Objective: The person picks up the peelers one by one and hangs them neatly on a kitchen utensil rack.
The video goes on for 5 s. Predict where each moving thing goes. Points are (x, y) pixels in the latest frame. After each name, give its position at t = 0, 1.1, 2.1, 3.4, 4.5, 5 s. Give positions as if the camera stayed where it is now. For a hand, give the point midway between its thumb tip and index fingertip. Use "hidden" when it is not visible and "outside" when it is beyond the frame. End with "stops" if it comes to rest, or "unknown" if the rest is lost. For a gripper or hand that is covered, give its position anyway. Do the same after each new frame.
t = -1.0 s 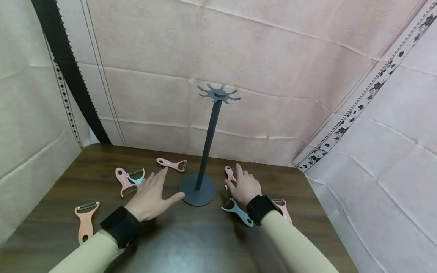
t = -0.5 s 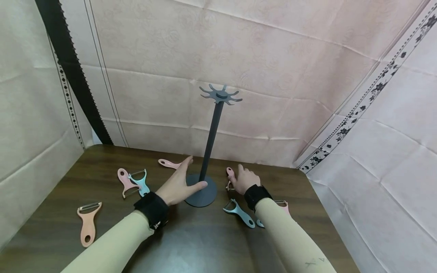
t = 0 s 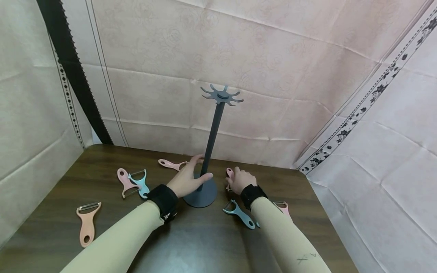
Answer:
pink peeler: (230, 177) (229, 175) (249, 149) (241, 117) (235, 122) (234, 123)
left hand: (206, 164) (210, 156) stops
right hand: (230, 174) (232, 178) (250, 150) (239, 116) (234, 122) (237, 125)

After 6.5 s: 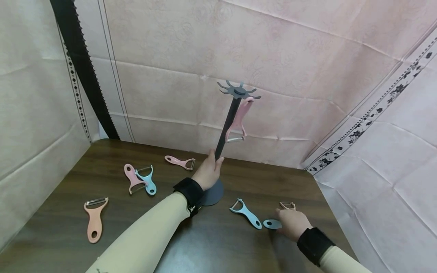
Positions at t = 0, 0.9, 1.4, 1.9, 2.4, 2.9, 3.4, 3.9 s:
blue peeler: (274, 224) (274, 224) (275, 223) (278, 223) (277, 223) (273, 213) (264, 162) (263, 118)
right hand: (276, 225) (280, 225) (281, 225) (278, 224) (278, 224) (274, 214) (263, 167) (261, 125)

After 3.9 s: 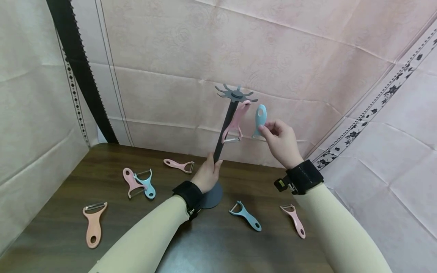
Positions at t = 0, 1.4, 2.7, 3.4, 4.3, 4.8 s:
blue peeler: (260, 121) (239, 88) (228, 106) stops
right hand: (259, 127) (243, 103) (241, 124) (244, 190) (246, 214) (243, 211)

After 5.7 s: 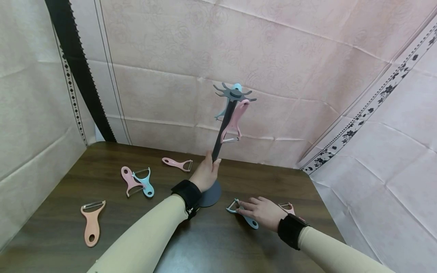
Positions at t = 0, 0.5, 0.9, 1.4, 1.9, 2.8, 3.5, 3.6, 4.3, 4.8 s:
blue peeler: (243, 214) (242, 213) (243, 216) (241, 218) (238, 219) (235, 217) (264, 151) (266, 139) (256, 108) (250, 108)
right hand: (243, 212) (241, 213) (240, 213) (239, 211) (239, 211) (240, 210) (263, 152) (265, 141) (254, 108) (248, 108)

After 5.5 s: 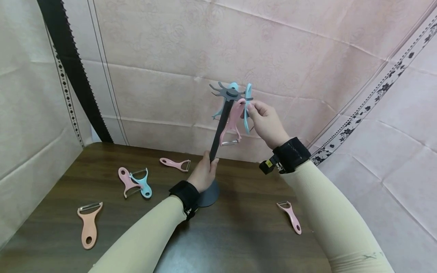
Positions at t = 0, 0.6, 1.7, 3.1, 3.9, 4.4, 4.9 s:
blue peeler: (247, 108) (246, 110) (243, 94) stops
pink peeler: (292, 216) (292, 216) (292, 216) (289, 217) (285, 217) (281, 218) (275, 218)
right hand: (243, 108) (240, 111) (243, 132) (287, 220) (284, 210) (277, 209) (274, 212)

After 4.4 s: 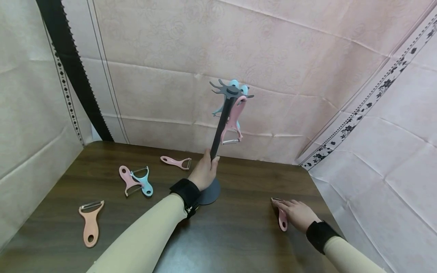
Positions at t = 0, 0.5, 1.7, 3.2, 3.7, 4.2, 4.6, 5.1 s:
pink peeler: (282, 215) (276, 216) (275, 162) (257, 114) (255, 120) (255, 116) (251, 117) (247, 117)
right hand: (278, 207) (275, 209) (274, 168) (257, 121) (255, 125) (254, 123) (250, 124) (248, 126)

